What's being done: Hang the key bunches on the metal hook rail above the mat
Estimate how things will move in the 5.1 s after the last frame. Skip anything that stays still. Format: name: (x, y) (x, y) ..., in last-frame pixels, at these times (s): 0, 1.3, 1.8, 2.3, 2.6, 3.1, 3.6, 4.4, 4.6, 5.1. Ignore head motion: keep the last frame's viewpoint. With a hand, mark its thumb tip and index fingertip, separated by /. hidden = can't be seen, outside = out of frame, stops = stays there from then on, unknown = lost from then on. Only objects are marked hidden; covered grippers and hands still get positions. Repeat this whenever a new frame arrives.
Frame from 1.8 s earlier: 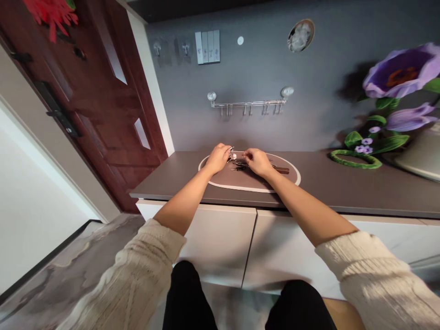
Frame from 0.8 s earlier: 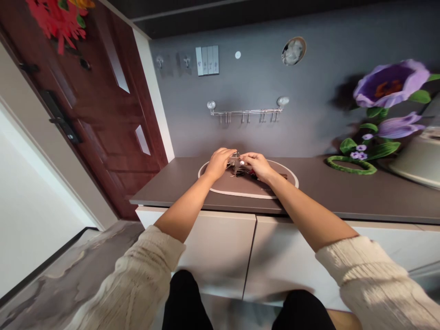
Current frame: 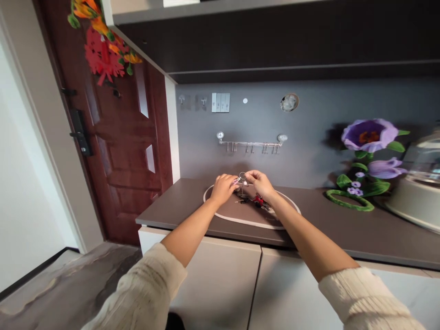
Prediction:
key bunch with pink loop: (241, 182) hidden (225, 161) stops
key bunch with brown-gold strap: hidden (229, 190) (229, 190) (229, 190) (229, 190) (229, 190) (231, 190) (232, 188) (232, 184) (232, 180)
left hand: (238, 185)/(238, 179) (221, 171)/(222, 175) (221, 172)/(222, 174) (222, 174)/(223, 176) (223, 177)/(224, 180) (228, 183)/(229, 186) (228, 188)/(227, 189) (226, 178)/(228, 181) (227, 174)/(228, 177) (227, 170)/(228, 172)

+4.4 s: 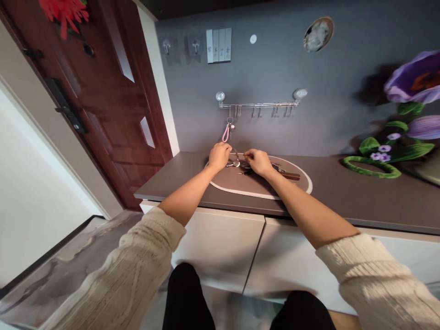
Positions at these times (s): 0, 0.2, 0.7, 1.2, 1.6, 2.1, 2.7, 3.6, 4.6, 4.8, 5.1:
key bunch with brown-gold strap: (236, 159) (236, 154) (236, 150) (240, 148) (243, 147) (244, 151) (244, 145) (232, 127) (232, 127) (231, 131) (231, 131)
left hand: (230, 148)/(231, 151) (230, 144)/(232, 147) (230, 138)/(232, 141) (226, 139)/(229, 141) (230, 146)/(233, 147) (234, 154)/(236, 156) (230, 146)/(230, 150) (226, 144)/(227, 148) (226, 145)/(227, 149) (226, 148)/(227, 151) (226, 154)/(227, 156)
right hand: (247, 157)/(242, 156) (245, 156)/(241, 155) (238, 154)/(236, 155) (246, 146)/(246, 148) (250, 142)/(249, 144) (249, 142)/(248, 144) (251, 130)/(247, 130) (241, 113)/(238, 113) (242, 121)/(241, 119) (245, 126)/(242, 123) (249, 141)/(246, 140)

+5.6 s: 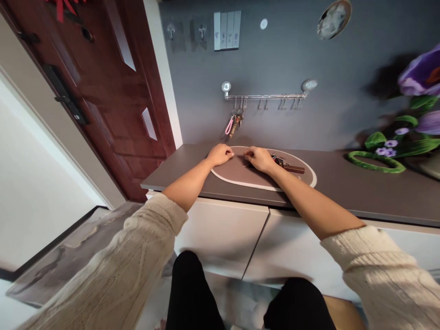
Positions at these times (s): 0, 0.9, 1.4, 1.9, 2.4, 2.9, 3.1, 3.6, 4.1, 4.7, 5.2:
small silver key bunch: (232, 156) (238, 153) (240, 151) (243, 150) (249, 136) (250, 119) (247, 115) (245, 116) (245, 118) (241, 120) (241, 120)
left hand: (233, 154)/(232, 156) (242, 148)/(240, 151) (242, 145)/(241, 147) (243, 145)/(242, 147) (240, 142)/(238, 149) (237, 142)/(237, 149) (237, 141)/(236, 149) (237, 142)/(237, 148) (237, 142)/(236, 149) (240, 147)/(240, 151) (248, 154)/(249, 153)
right hand: (247, 157)/(243, 155) (242, 153)/(241, 154) (240, 148)/(242, 151) (243, 146)/(245, 148) (250, 132)/(251, 137) (252, 113)/(252, 116) (251, 108)/(250, 111) (247, 104)/(245, 110) (247, 111)/(246, 115) (256, 130)/(254, 132) (258, 154)/(255, 154)

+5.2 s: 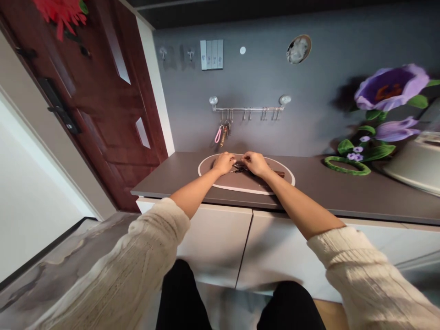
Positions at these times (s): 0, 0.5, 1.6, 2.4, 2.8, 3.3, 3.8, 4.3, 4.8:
small silver key bunch: (238, 165) (237, 166) (235, 161) (235, 160) (238, 157) (242, 143) (239, 129) (234, 125) (236, 126)
left hand: (234, 160)/(236, 160) (235, 164)/(236, 165) (235, 154)/(235, 155) (237, 154)/(236, 154) (236, 153)/(235, 154) (231, 152)/(231, 155) stops
right hand: (243, 160)/(241, 160) (241, 162)/(240, 163) (241, 158)/(237, 157) (238, 155)/(239, 157) (242, 152)/(242, 155) (245, 139)/(245, 143) (242, 125)/(242, 128) (237, 118)/(236, 122) (238, 120)/(237, 123)

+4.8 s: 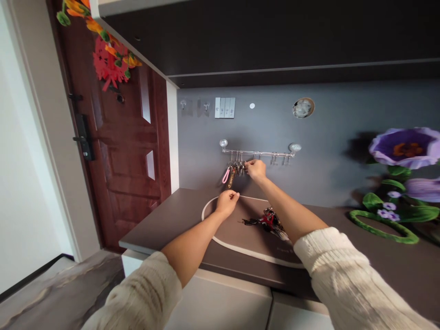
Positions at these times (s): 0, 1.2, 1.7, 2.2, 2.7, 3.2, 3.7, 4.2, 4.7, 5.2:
black-headed key bunch: (250, 222) (250, 222) (256, 219) (255, 219) (252, 215) (253, 212) (259, 201) (256, 170) stops
left hand: (238, 194)/(239, 199) (252, 214)/(253, 215) (252, 222)/(252, 220) (250, 214)/(251, 216) (249, 207)/(251, 210) (253, 204)/(254, 207) (248, 199)/(248, 201) (247, 201)/(248, 206) stops
right hand: (245, 162)/(244, 165) (264, 201)/(261, 202) (262, 214)/(257, 215) (259, 215)/(255, 215) (257, 213)/(253, 212) (257, 209)/(255, 209) (262, 194)/(261, 196) (258, 165)/(256, 167) (257, 163)/(256, 164) (259, 170)/(255, 169)

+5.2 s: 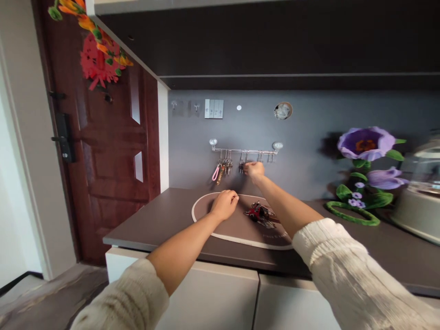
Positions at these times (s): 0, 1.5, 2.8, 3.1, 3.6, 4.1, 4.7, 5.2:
small black key on ring: (250, 213) (250, 213) (253, 211) (251, 208) (251, 208) (249, 206) (252, 202) (256, 186)
left hand: (236, 197)/(238, 201) (245, 213)/(245, 212) (252, 209)/(250, 206) (248, 208)/(250, 204) (248, 203)/(248, 206) (245, 198)/(247, 202) (249, 195)/(250, 199) (251, 184)/(253, 185)
right hand: (246, 166)/(243, 166) (255, 209)/(250, 209) (255, 207)/(252, 210) (255, 205)/(251, 207) (255, 202)/(251, 199) (252, 202)/(251, 205) (256, 196)/(256, 199) (260, 181)/(260, 183)

